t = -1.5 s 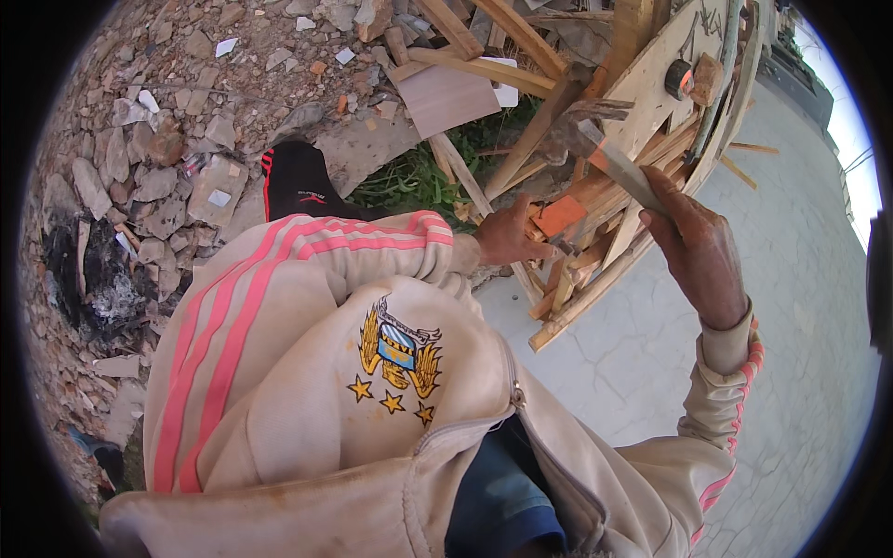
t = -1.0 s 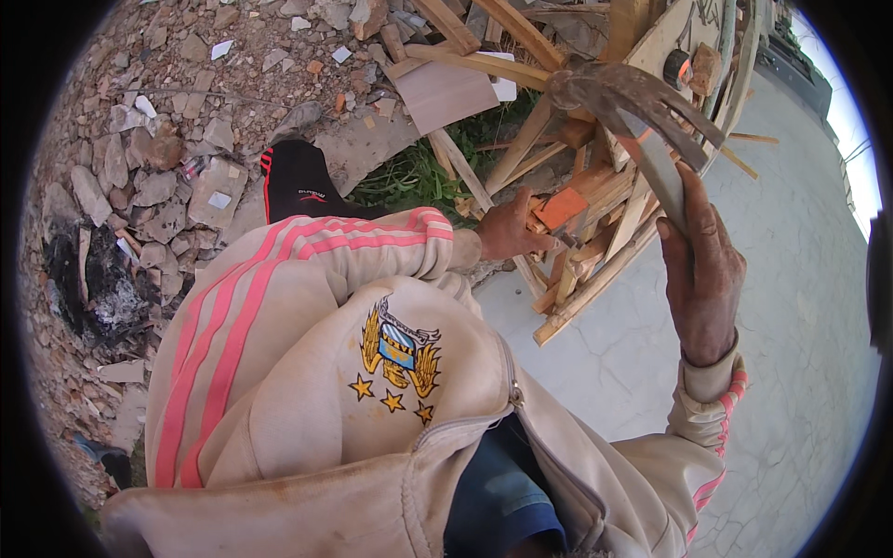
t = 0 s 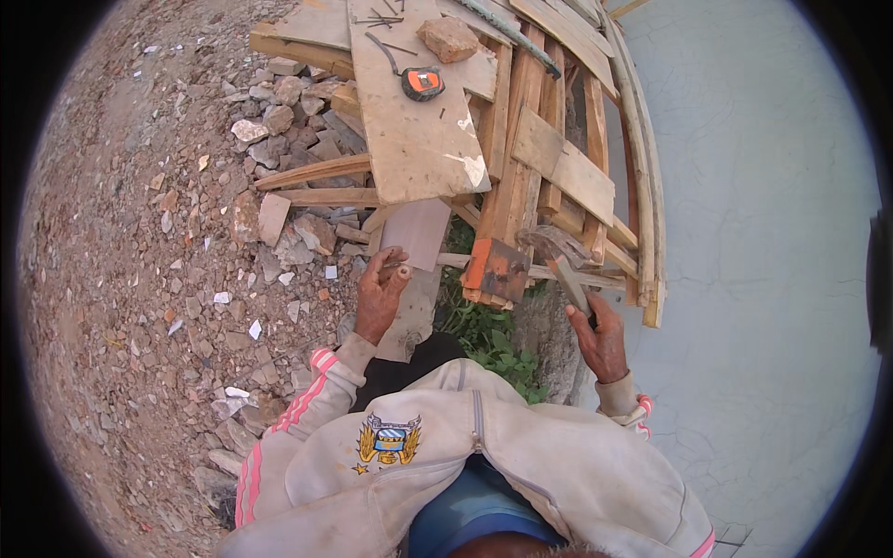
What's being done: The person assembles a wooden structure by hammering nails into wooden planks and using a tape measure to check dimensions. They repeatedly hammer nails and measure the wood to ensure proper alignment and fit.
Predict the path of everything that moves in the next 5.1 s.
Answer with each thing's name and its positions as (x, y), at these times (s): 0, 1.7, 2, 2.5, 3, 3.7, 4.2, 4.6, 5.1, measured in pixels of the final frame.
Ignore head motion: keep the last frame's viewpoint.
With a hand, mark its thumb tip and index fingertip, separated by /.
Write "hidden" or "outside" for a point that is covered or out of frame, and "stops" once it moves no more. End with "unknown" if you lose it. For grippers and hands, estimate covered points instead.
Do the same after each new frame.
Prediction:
claw hammer with black and orange handle: (572, 286) (562, 187) (568, 188) (571, 193) (587, 192) hidden hidden hidden hidden
thin steel rebar rod: hidden hidden hidden hidden hidden (265, 375) (265, 375) (267, 369) (244, 424)
right hand: (571, 311)/(577, 293) (576, 200)/(583, 187) (580, 199)/(586, 187) (581, 202)/(588, 190) (600, 192)/(606, 181) (466, 332)/(466, 326) (445, 324)/(450, 323) (442, 323)/(450, 323) (353, 344)/(346, 333)

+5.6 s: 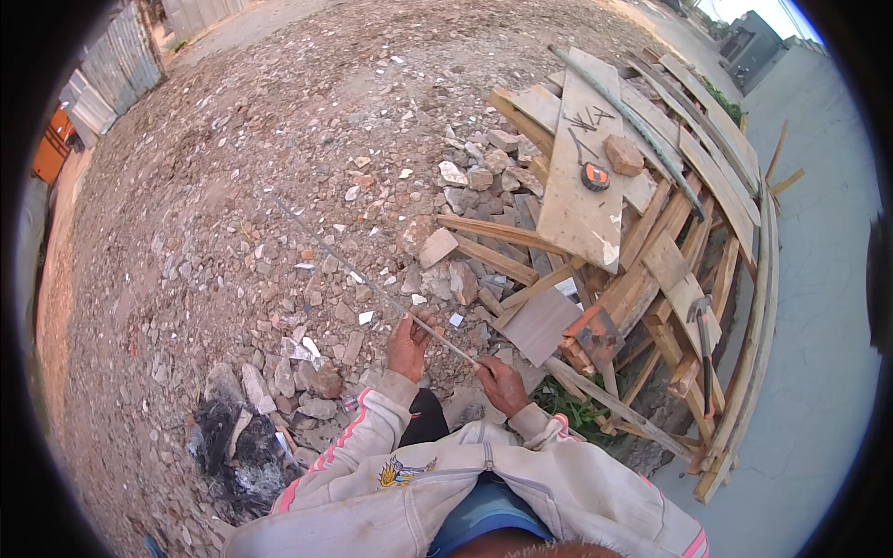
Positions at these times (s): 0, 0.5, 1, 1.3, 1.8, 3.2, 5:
thin steel rebar rod: (405, 310) (630, 399) (650, 427) (643, 444) (647, 452) (644, 462) (654, 466)
left hand: (407, 314)/(419, 309) (506, 314)/(515, 309) (535, 326)/(549, 319) (523, 328)/(545, 323) (520, 330)/(543, 325) (527, 336)/(549, 335) (535, 350)/(555, 349)
right hand: (479, 366)/(478, 362) (567, 403)/(564, 394) (585, 412)/(585, 405) (586, 415)/(589, 407) (590, 424)/(594, 416) (593, 431)/(600, 422) (606, 443)/(612, 430)

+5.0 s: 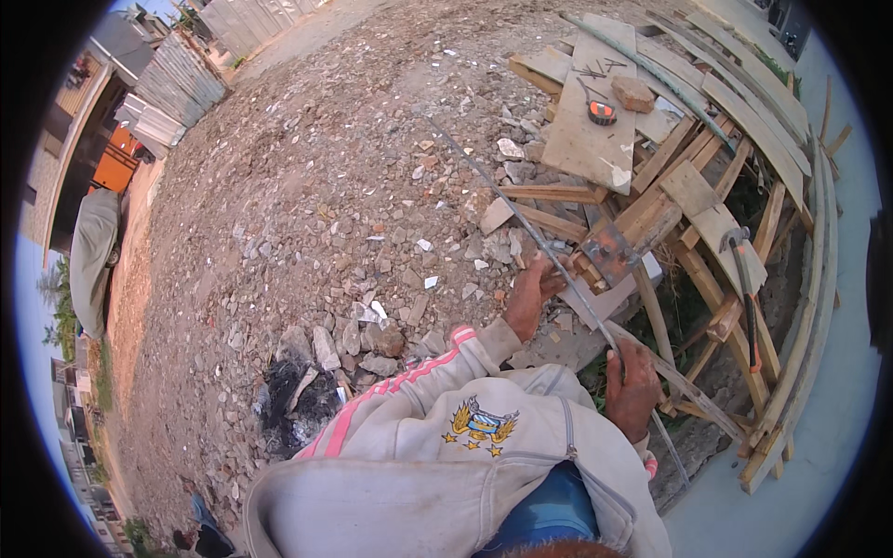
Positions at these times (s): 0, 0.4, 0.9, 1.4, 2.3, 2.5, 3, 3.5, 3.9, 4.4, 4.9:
thin steel rebar rod: (555, 262) (556, 265) (562, 271) (570, 279) (562, 271) (558, 266) (560, 271) (558, 271) (558, 223) (581, 228) (597, 258)
left hand: (535, 253)/(562, 259) (532, 250)/(561, 255) (535, 248)/(563, 255) (531, 242)/(563, 249) (530, 239)/(562, 251) (531, 239)/(563, 249) (528, 238)/(560, 248) (535, 243)/(558, 249) (561, 229)/(570, 223) (573, 239)/(577, 228) (593, 266)/(593, 256)
right hand: (614, 355)/(621, 340) (608, 354)/(612, 346) (611, 357)/(619, 345) (634, 362)/(645, 347) (589, 357)/(594, 353) (587, 355)/(592, 355) (588, 358)/(607, 339) (615, 363)/(633, 343) (591, 350)/(598, 338) (565, 333)/(568, 322) (641, 264)/(647, 254)

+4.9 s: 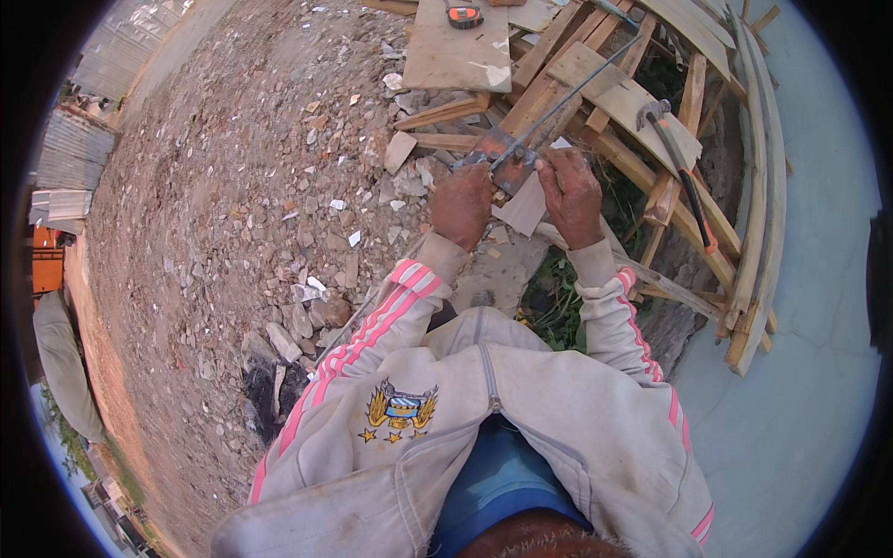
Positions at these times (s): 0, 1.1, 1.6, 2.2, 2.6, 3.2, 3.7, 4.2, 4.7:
thin steel rebar rod: (488, 172) (483, 170) (484, 167) (481, 184) (488, 180) (505, 224) (501, 216) (496, 207) (484, 190)
long rebar bending bar with blue hook: (611, 10) (611, 10) (611, 10) (611, 10) (611, 10) outside outside outside outside
left hand: (488, 180)/(486, 170) (487, 181)/(485, 172) (486, 181)/(484, 169) (351, 318)/(341, 308) (345, 308)/(335, 307) (352, 337)/(348, 335) (358, 322)/(344, 321) (353, 316)/(338, 319) (358, 304)/(340, 311)
right hand: (540, 165)/(544, 152) (507, 166)/(511, 154) (506, 166)/(512, 155) (508, 173)/(514, 163) (513, 163)/(519, 148) outside outside outside (690, 0)/outside

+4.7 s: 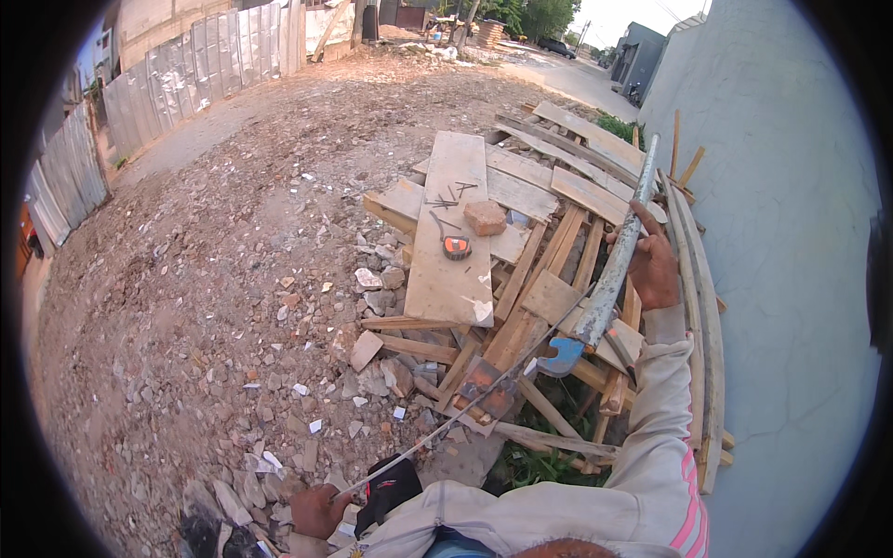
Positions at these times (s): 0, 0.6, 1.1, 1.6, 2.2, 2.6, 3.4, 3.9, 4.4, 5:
thin steel rebar rod: (467, 409) (459, 408) (463, 417) (451, 415) (451, 416) (449, 420) (429, 439) (447, 422) (424, 385) (442, 399)
long rebar bending bar with blue hook: (629, 237) (613, 241) (562, 426) (517, 492) (505, 499) (487, 506) (470, 513) (473, 497) (396, 474) (390, 554)
left hand: (353, 498)/(334, 502) (346, 494)/(329, 498) (354, 497)/(341, 501) (347, 491)/(332, 498) (345, 493)/(331, 498) (347, 494)/(333, 496) (310, 519)/(300, 514) (299, 481)/(280, 488) (301, 358)/(288, 356) (291, 371)/(275, 366)
right hand: (643, 242)/(630, 203) (601, 252)/(607, 230) (567, 443)/(578, 421) (523, 501)/(536, 486) (508, 503)/(522, 488) (490, 508)/(507, 502) (494, 503)/(499, 502) (483, 509)/(489, 517) (414, 492)/(416, 506) outside

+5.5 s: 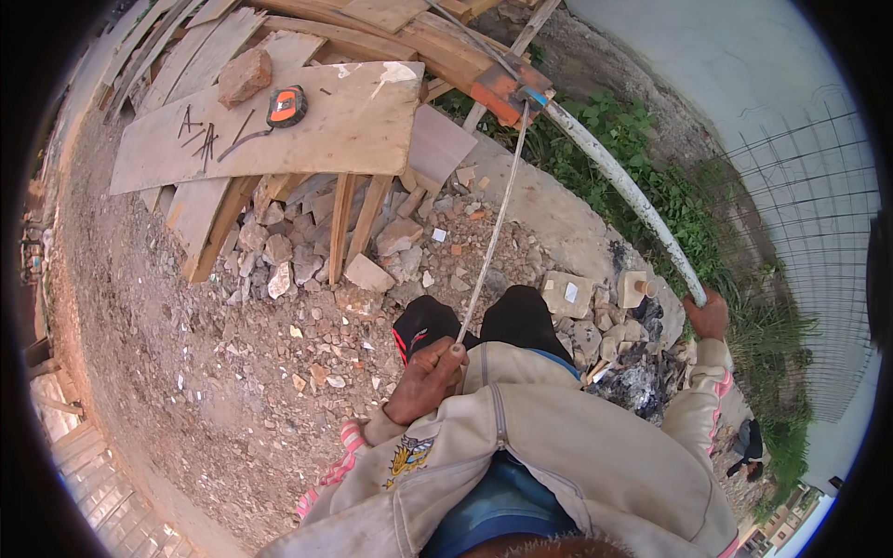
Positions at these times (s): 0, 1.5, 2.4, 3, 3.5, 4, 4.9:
thin steel rebar rod: (519, 148) (457, 139) (453, 122) (484, 112) (503, 112) (484, 119) outside
long rebar bending bar with blue hook: (667, 244) (608, 329) (578, 340) (605, 327) (570, 351) (553, 330) (601, 323)
left hand: (459, 349)/(464, 370) (338, 241)/(332, 236) (320, 221)/(317, 218) (332, 233)/(327, 228) (371, 200)/(368, 204) (366, 201)/(363, 190) (246, 175)/(246, 180)
right hand: (687, 298)/(694, 291) (592, 377)/(615, 382) (552, 401)/(574, 407) (579, 399)/(603, 396) (514, 362)/(522, 364) (519, 357)/(530, 359) (538, 337)/(542, 343)

